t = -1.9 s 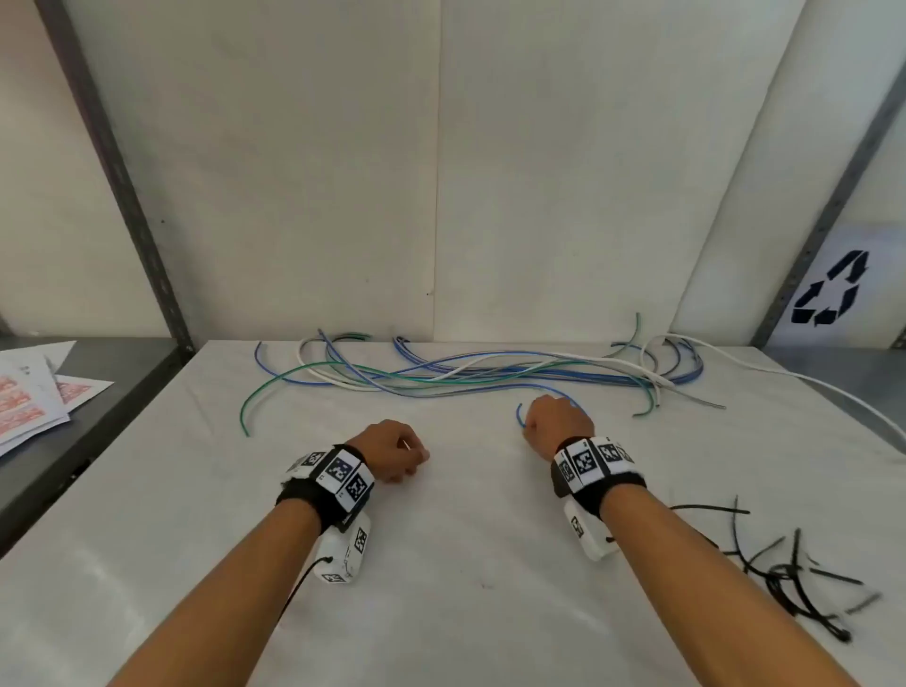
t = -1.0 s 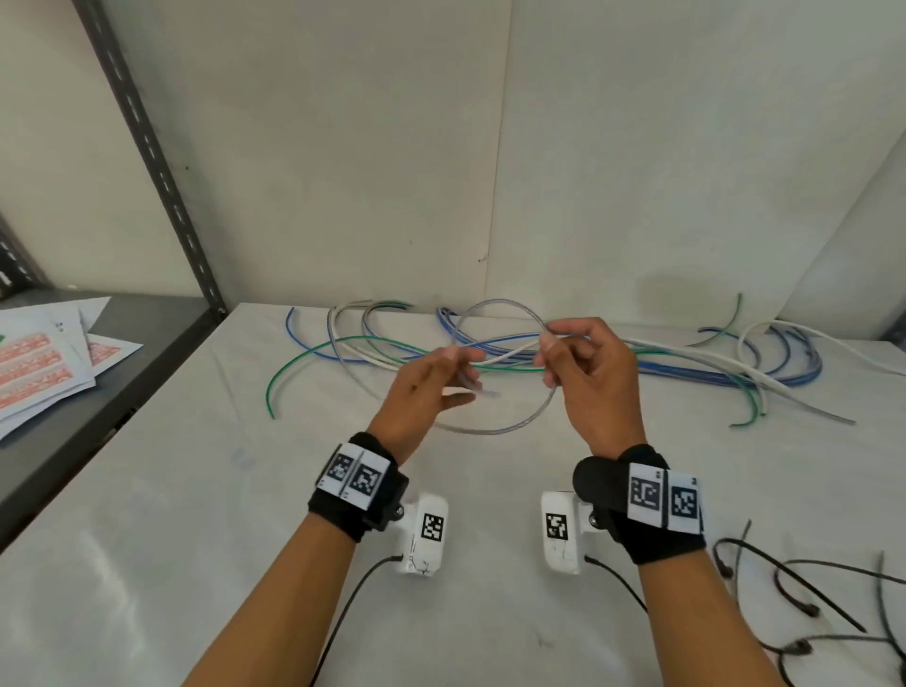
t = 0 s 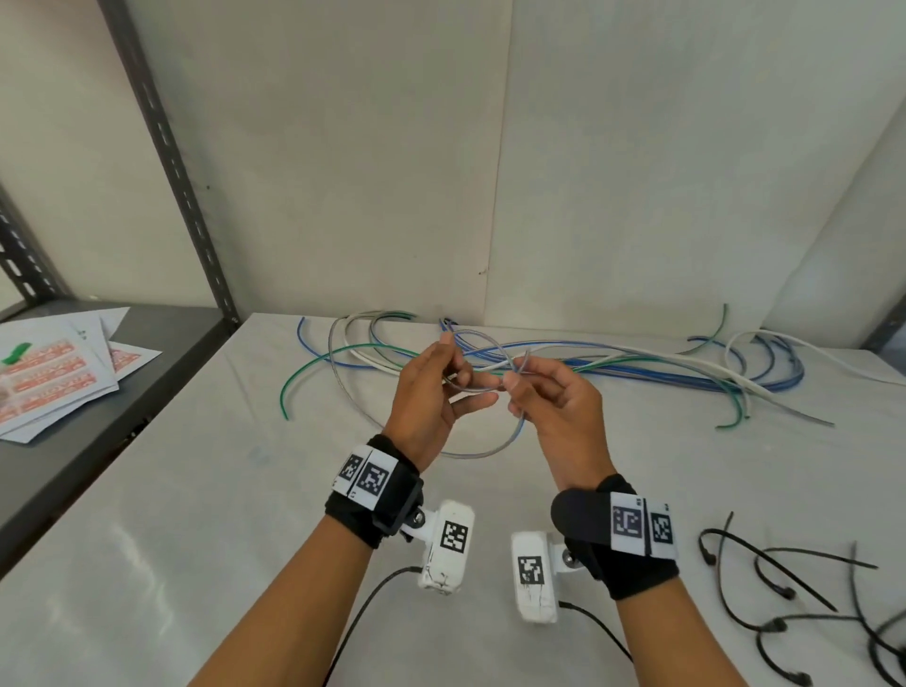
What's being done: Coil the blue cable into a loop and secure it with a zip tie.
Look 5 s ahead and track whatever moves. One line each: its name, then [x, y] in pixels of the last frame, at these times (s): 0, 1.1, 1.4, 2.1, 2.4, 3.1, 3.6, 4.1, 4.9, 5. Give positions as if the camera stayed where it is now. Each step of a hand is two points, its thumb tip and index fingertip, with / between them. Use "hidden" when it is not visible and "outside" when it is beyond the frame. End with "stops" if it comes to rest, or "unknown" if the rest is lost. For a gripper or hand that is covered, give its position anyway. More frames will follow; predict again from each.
translucent blue cable: [481, 382] [518, 390] [504, 419] [511, 391] [506, 386] [473, 383] [460, 348] [454, 353] [469, 373] [468, 370]
left hand: [449, 334]/[461, 369] [511, 357]/[517, 348] [511, 402]/[507, 398] [494, 370]/[498, 371] [487, 368]/[494, 367] [435, 323]/[419, 361] [401, 303]/[398, 338] [406, 315]/[412, 351] [434, 324]/[428, 360] [428, 322]/[425, 357]
right hand: [511, 376]/[514, 365] [543, 368]/[542, 353] [516, 402]/[512, 387] [547, 378]/[546, 358] [541, 381]/[544, 366] [520, 392]/[513, 371] [513, 389]/[511, 383] [474, 364]/[480, 346] [519, 359]/[513, 352] [512, 362]/[511, 358]

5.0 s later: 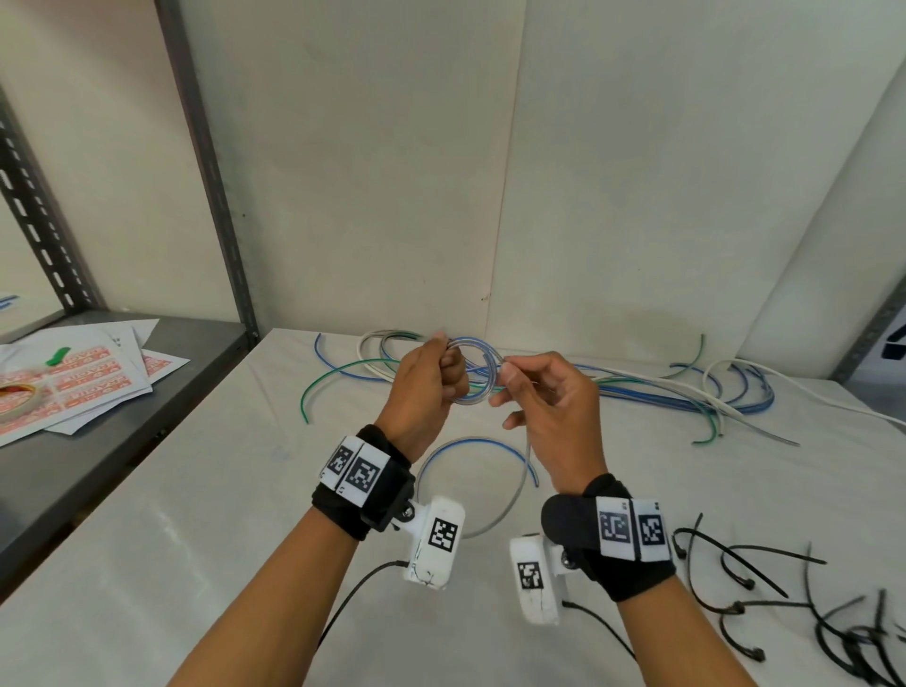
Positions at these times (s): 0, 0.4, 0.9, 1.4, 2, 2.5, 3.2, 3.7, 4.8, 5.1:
translucent blue cable: [474, 374] [482, 379] [495, 419] [483, 390] [494, 395] [479, 405] [496, 398] [492, 391] [478, 441] [483, 419]
left hand: [442, 334]/[439, 362] [450, 347]/[457, 374] [477, 378]/[477, 403] [459, 352]/[472, 377] [478, 371]/[490, 387] [468, 361]/[458, 394] [475, 349]/[476, 390] [478, 353]/[483, 384] [491, 381]/[478, 438] [485, 381]/[482, 403]
right hand: [511, 369]/[509, 365] [504, 376]/[507, 366] [505, 391]/[491, 380] [513, 379]/[506, 369] [523, 378]/[520, 371] [515, 378]/[503, 377] [530, 374]/[499, 395] [516, 372]/[506, 398] [491, 403]/[482, 438] [503, 385]/[492, 417]

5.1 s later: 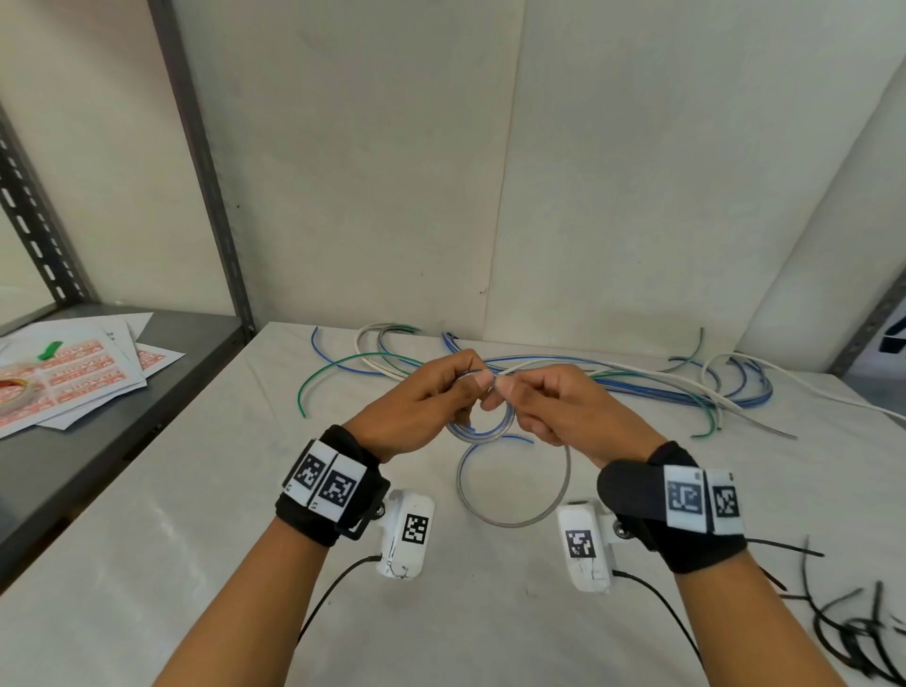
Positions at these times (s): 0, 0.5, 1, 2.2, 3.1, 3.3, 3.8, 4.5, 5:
translucent blue cable: [483, 414] [483, 387] [487, 391] [494, 364] [476, 395] [474, 389] [472, 371] [477, 421] [474, 399]
left hand: [485, 375]/[482, 398] [476, 345]/[480, 369] [482, 356]/[485, 376] [461, 330]/[481, 353] [458, 349]/[447, 378] [451, 344]/[443, 372] [436, 334]/[442, 364] [477, 358]/[459, 407] [459, 344]/[446, 381]
right hand: [503, 378]/[492, 411] [519, 364]/[490, 400] [510, 374]/[506, 411] [506, 362]/[491, 391] [501, 373]/[482, 387] [499, 372]/[474, 384] [495, 376]/[475, 408] [490, 399]/[509, 434] [500, 385]/[481, 402]

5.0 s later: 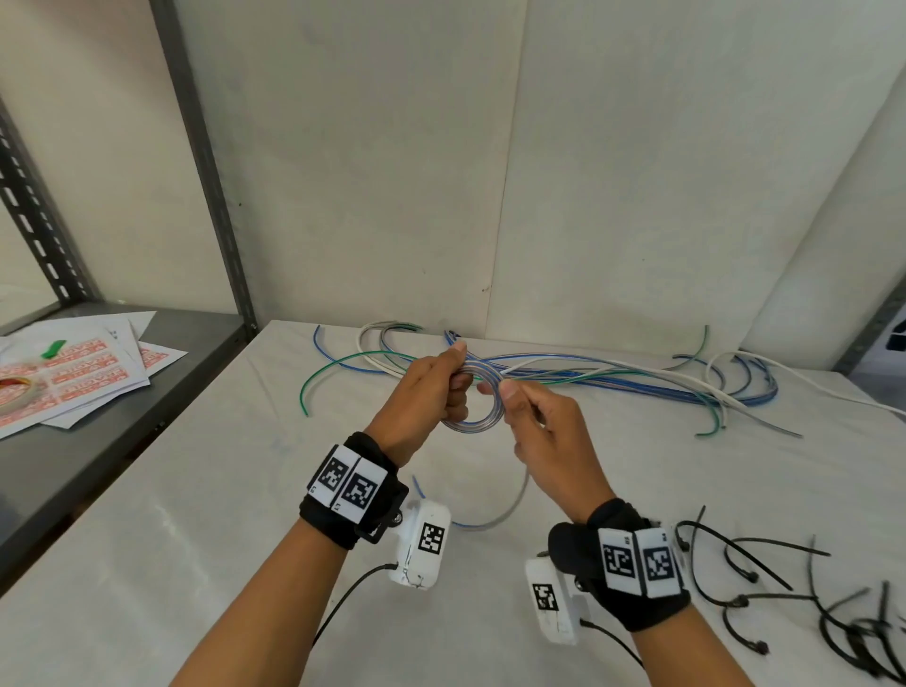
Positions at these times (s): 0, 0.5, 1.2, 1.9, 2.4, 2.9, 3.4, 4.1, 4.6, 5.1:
translucent blue cable: [477, 398] [482, 386] [484, 423] [493, 390] [498, 394] [499, 384] [493, 416] [504, 375] [509, 374] [497, 419]
left hand: [461, 343]/[448, 380] [454, 339]/[450, 375] [463, 376]/[481, 406] [469, 346]/[485, 384] [486, 371]/[490, 373] [482, 361]/[486, 365] [490, 397]/[494, 391] [488, 358]/[493, 363] [489, 358]/[496, 359] [491, 402]/[491, 399]
right hand: [503, 384]/[484, 401] [511, 373]/[512, 374] [496, 395]/[478, 377] [516, 378]/[522, 367] [530, 377]/[528, 366] [535, 383]/[539, 364] [517, 397]/[521, 394] [545, 368]/[545, 353] [544, 371]/[553, 370] [519, 402]/[524, 396]

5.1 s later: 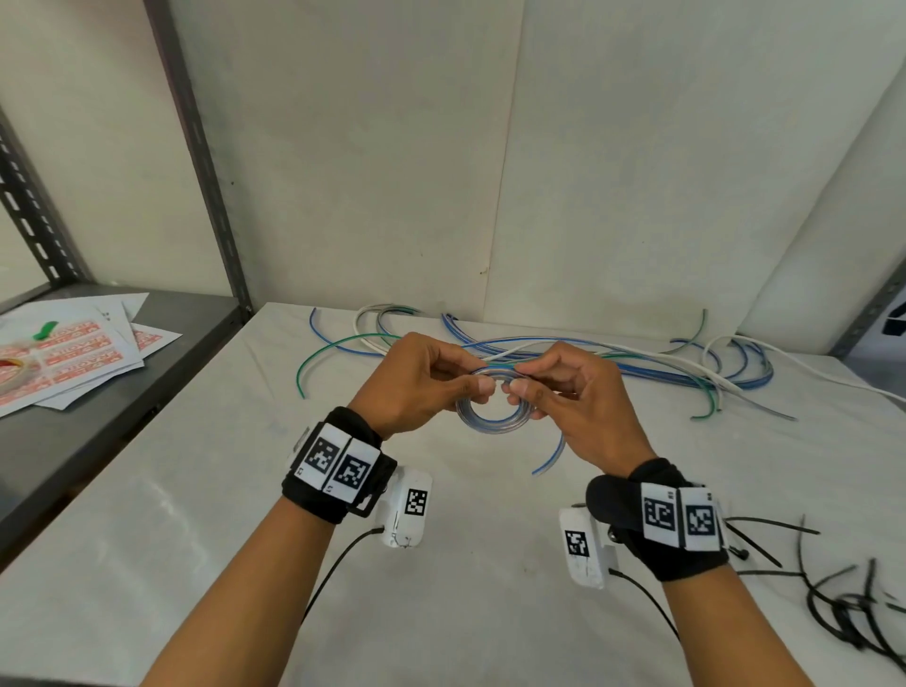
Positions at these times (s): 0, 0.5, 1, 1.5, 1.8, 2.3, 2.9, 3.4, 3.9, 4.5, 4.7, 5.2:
translucent blue cable: [494, 399] [498, 381] [500, 375] [501, 372] [484, 421] [480, 384] [479, 368] [480, 423] [479, 401] [491, 393] [491, 407] [503, 422]
left hand: [488, 383]/[488, 380] [487, 353]/[489, 355] [481, 353]/[486, 352] [478, 351]/[486, 352] [491, 349]/[481, 408] [459, 326]/[467, 371] [439, 322]/[460, 358] [479, 346]/[483, 408] [469, 343]/[472, 386] [470, 339]/[480, 381] [472, 345]/[488, 403] [497, 366]/[488, 402]
right hand: [516, 383]/[522, 377] [528, 365]/[543, 367] [534, 359]/[539, 354] [522, 379]/[532, 350] [504, 410]/[496, 382] [520, 377]/[525, 371] [501, 382]/[517, 374] [500, 411]/[500, 392] [507, 384]/[516, 383] [509, 388]/[520, 370] [510, 394]/[518, 374] [516, 399]/[522, 384]

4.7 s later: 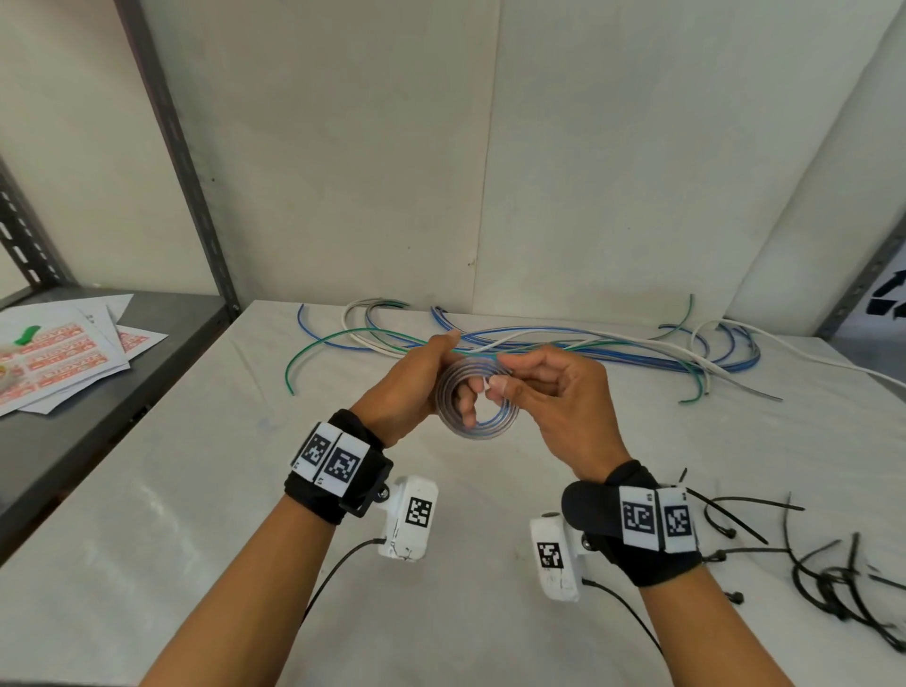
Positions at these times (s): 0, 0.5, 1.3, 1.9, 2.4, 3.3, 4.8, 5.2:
translucent blue cable: [477, 397] [489, 411] [497, 404] [496, 409] [491, 419] [600, 467] [528, 428] [518, 427]
black zip tie: [722, 511] [722, 511] [722, 511] [722, 511] [722, 511] [688, 514] [562, 392] [572, 375]
left hand: [457, 336]/[474, 392] [483, 356]/[474, 392] [493, 380]/[501, 395] [502, 373]/[500, 409] [498, 362]/[482, 405] [613, 418]/[591, 439] [531, 378]/[525, 416] [518, 379]/[523, 417]
right hand: [496, 383]/[503, 363] [502, 388]/[507, 373] [517, 392]/[526, 380] [510, 401]/[524, 385] [508, 411]/[518, 394] [645, 482]/[680, 481] [531, 417]/[534, 359] [548, 386]/[546, 350]

